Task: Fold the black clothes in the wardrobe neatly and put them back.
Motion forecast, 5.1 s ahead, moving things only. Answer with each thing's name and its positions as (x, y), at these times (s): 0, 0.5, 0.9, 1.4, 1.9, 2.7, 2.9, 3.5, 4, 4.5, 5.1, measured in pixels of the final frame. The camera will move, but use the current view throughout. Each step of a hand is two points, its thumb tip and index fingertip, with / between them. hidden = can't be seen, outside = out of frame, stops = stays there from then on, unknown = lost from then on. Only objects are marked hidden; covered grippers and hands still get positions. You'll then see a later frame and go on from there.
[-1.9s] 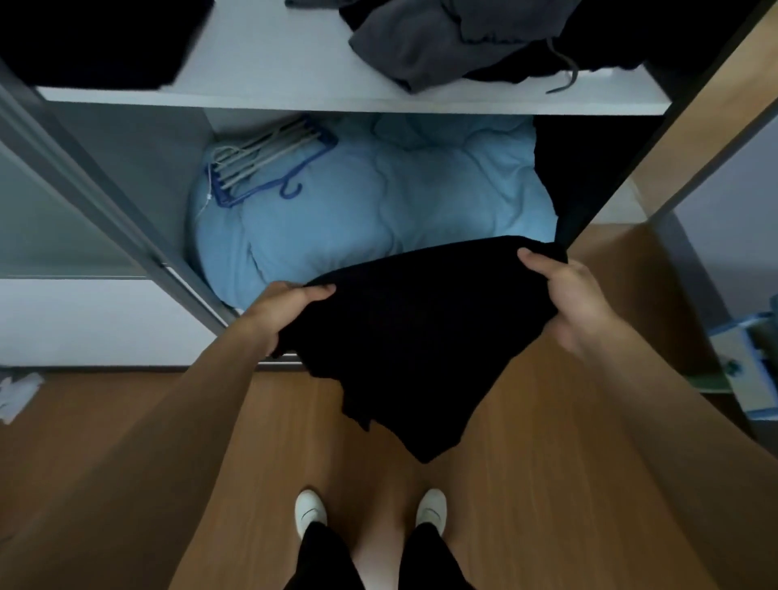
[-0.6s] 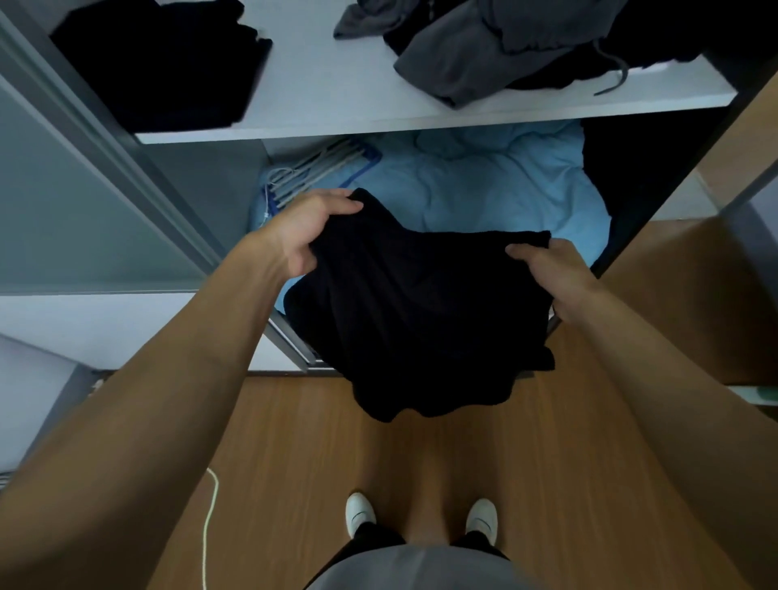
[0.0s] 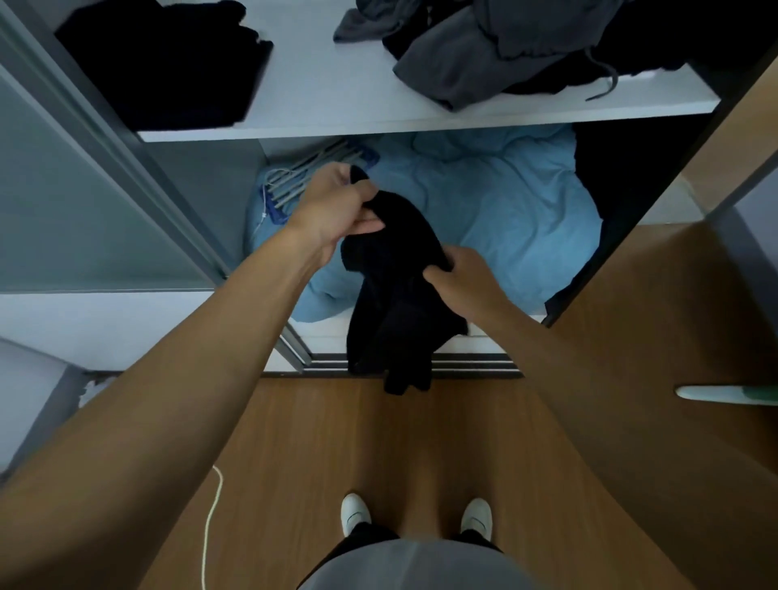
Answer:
black long-sleeved top: (399, 290) (415, 308) (443, 344) (466, 327) (428, 352) (424, 345) (430, 349) (414, 375) (413, 354) (420, 335) (422, 328)
left hand: (372, 190)/(369, 189) (340, 220)/(344, 206) (364, 288)/(371, 280) (447, 335)/(448, 299) (433, 242)/(439, 251) (398, 301)/(393, 263) (403, 307)/(416, 288) (399, 310)/(390, 326) (365, 295)/(333, 294) (355, 299)/(337, 307) (347, 255)/(343, 277)
right hand: (429, 270)/(436, 278) (438, 244)/(424, 240) (491, 237)/(475, 242) (477, 243)/(466, 253) (447, 285)/(458, 306) (425, 261)/(411, 275) (421, 262)/(408, 279) (451, 299)/(459, 314) (474, 328)/(493, 333) (482, 245)/(465, 238) (523, 254)/(527, 265)

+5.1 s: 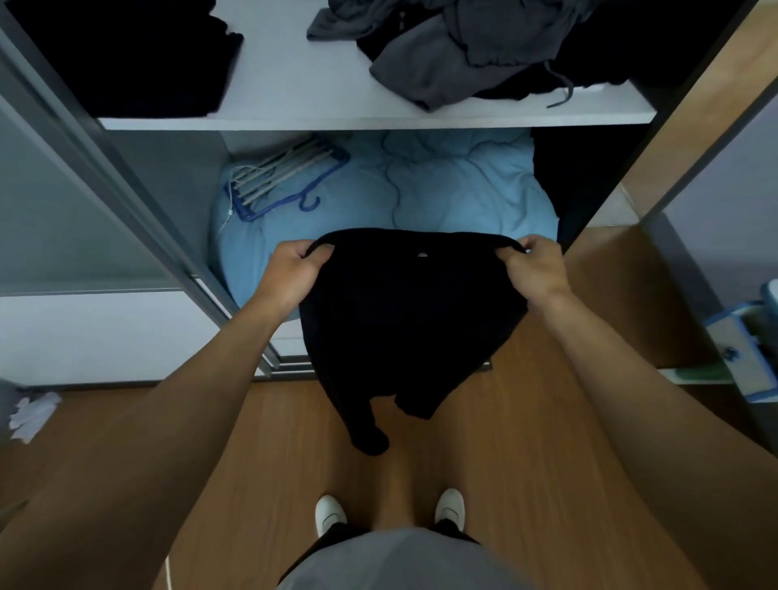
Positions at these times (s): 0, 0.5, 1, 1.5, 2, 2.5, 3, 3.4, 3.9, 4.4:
black long-sleeved top: (407, 316) (397, 329) (402, 348) (407, 333) (392, 359) (394, 371) (400, 362) (384, 376) (394, 381) (381, 350)
left hand: (333, 246)/(329, 268) (369, 246)/(379, 263) (402, 248)/(405, 282) (404, 282)/(404, 289) (402, 292)/(393, 306) (374, 319)/(374, 293) (351, 336)/(359, 327) (358, 346)/(358, 353) (328, 340)/(336, 346) (326, 299)/(348, 292)
right hand: (499, 245)/(503, 254) (451, 267)/(443, 280) (413, 254)/(410, 273) (427, 260)/(423, 268) (410, 295)/(407, 279) (396, 313)/(401, 309) (397, 335)/(401, 341) (386, 311)/(390, 325) (424, 312)/(412, 325) (380, 314)/(427, 327)

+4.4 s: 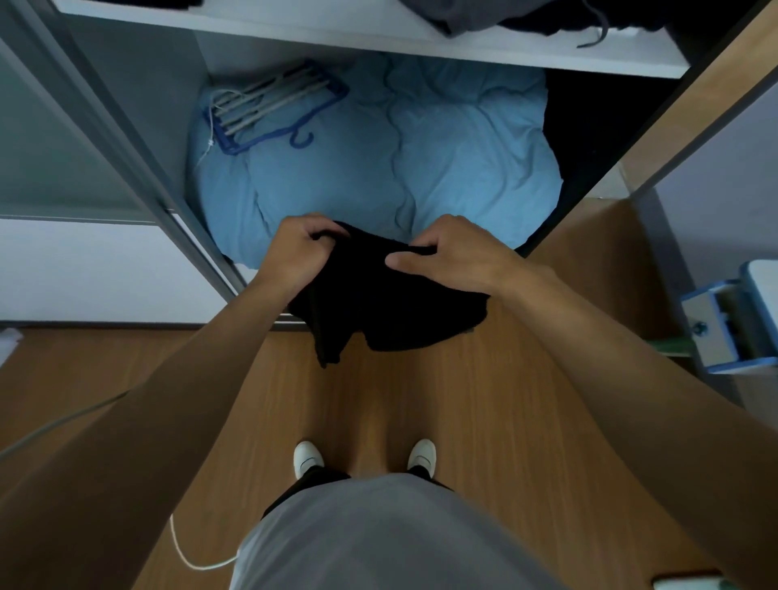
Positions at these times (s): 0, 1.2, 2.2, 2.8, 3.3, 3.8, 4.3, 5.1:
black long-sleeved top: (383, 298) (395, 304) (395, 277) (378, 285) (363, 290) (385, 313) (384, 335) (384, 326)
left hand: (324, 240)/(349, 234) (335, 273)/(331, 280) (311, 249)/(319, 232) (281, 237)/(296, 225) (283, 254)/(306, 236) (288, 302)/(299, 310) (264, 261)/(298, 238) (329, 252)/(319, 268)
right hand: (386, 258)/(437, 275) (461, 230)/(483, 239) (482, 202)/(461, 208) (469, 226)/(446, 225) (383, 253)/(405, 257) (386, 232)/(378, 242) (383, 307)/(371, 303) (368, 294)/(378, 300)

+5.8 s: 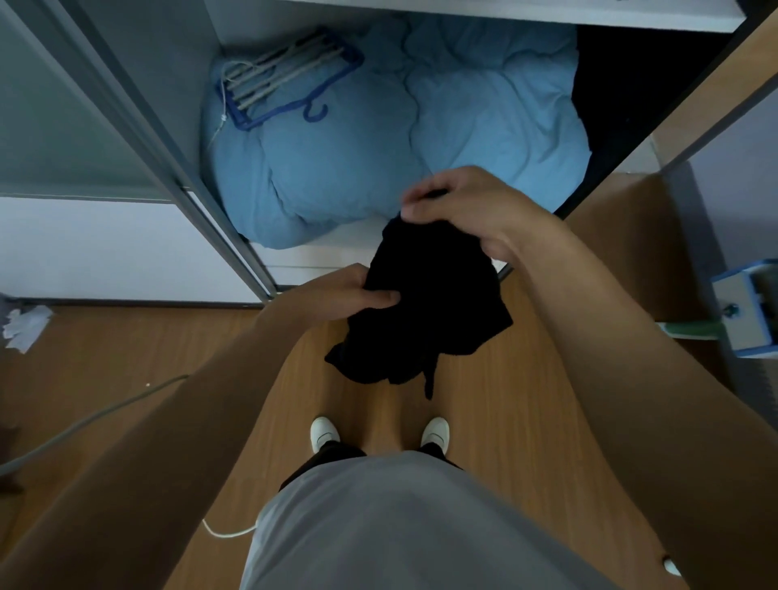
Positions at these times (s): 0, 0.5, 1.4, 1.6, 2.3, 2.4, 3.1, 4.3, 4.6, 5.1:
black long-sleeved top: (428, 298) (409, 293) (416, 268) (403, 278) (408, 289) (398, 291) (417, 275) (416, 291) (437, 268) (376, 249)
left hand: (405, 296)/(403, 307) (387, 204)/(415, 215) (389, 186)/(411, 199) (387, 183)/(410, 202) (404, 210)/(419, 232) (398, 206)/(412, 230) (358, 231)/(365, 235) (361, 244)/(359, 248) (361, 202)/(374, 213) (330, 186)/(348, 194)
right hand: (401, 215)/(400, 201) (461, 242)/(431, 291) (468, 248)/(445, 253) (429, 261)/(424, 256) (428, 272)/(430, 252) (428, 273)/(430, 254) (500, 240)/(494, 240) (461, 255)/(463, 259) (509, 172)/(490, 196) (444, 267)/(441, 263)

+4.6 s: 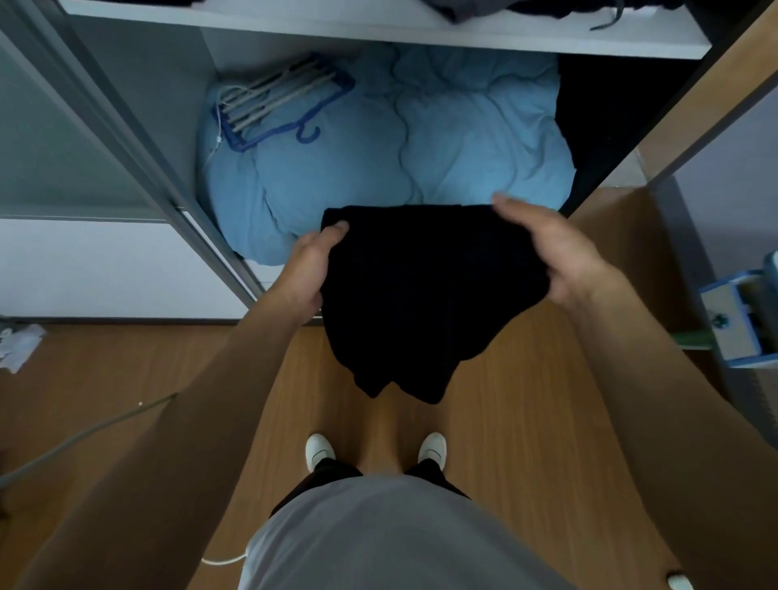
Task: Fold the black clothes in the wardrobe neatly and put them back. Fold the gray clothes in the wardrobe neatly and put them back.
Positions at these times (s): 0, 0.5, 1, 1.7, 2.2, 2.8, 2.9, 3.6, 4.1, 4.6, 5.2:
black long-sleeved top: (423, 286) (364, 268) (375, 305) (351, 312) (294, 261) outside outside outside outside outside outside
gray drawstring sweatpants: (468, 8) (468, 8) (468, 8) (468, 8) (468, 8) (468, 8) (468, 8) (468, 8) (468, 8) (468, 8) outside
left hand: (349, 223)/(362, 233) (319, 208)/(336, 214) (300, 237)/(322, 244) (276, 296)/(279, 296) (224, 270)/(231, 214) outside outside outside outside outside outside
right hand: (489, 194)/(472, 216) (431, 284)/(429, 280) (432, 278)/(416, 272) (389, 262)/(383, 271) (386, 237)/(362, 207) outside outside outside outside outside outside

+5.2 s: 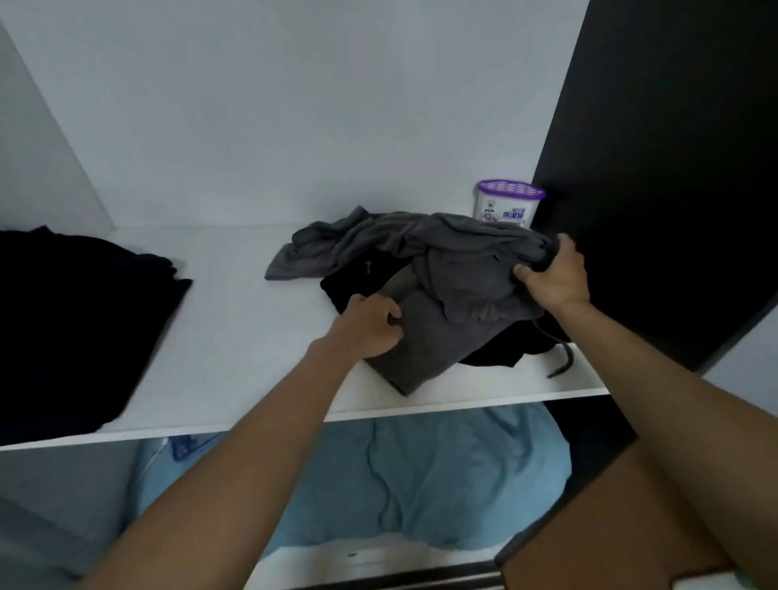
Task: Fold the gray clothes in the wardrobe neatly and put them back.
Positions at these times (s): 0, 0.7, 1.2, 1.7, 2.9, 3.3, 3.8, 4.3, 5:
gray drawstring sweatpants: (450, 280) (468, 256) (333, 347) outside outside outside outside outside outside
left hand: (397, 329)/(398, 311) (464, 262)/(468, 261) (283, 360)/(307, 351) outside outside outside outside outside outside
right hand: (515, 268)/(551, 241) (504, 322)/(488, 315) (375, 308)/(353, 308) outside outside outside outside outside outside

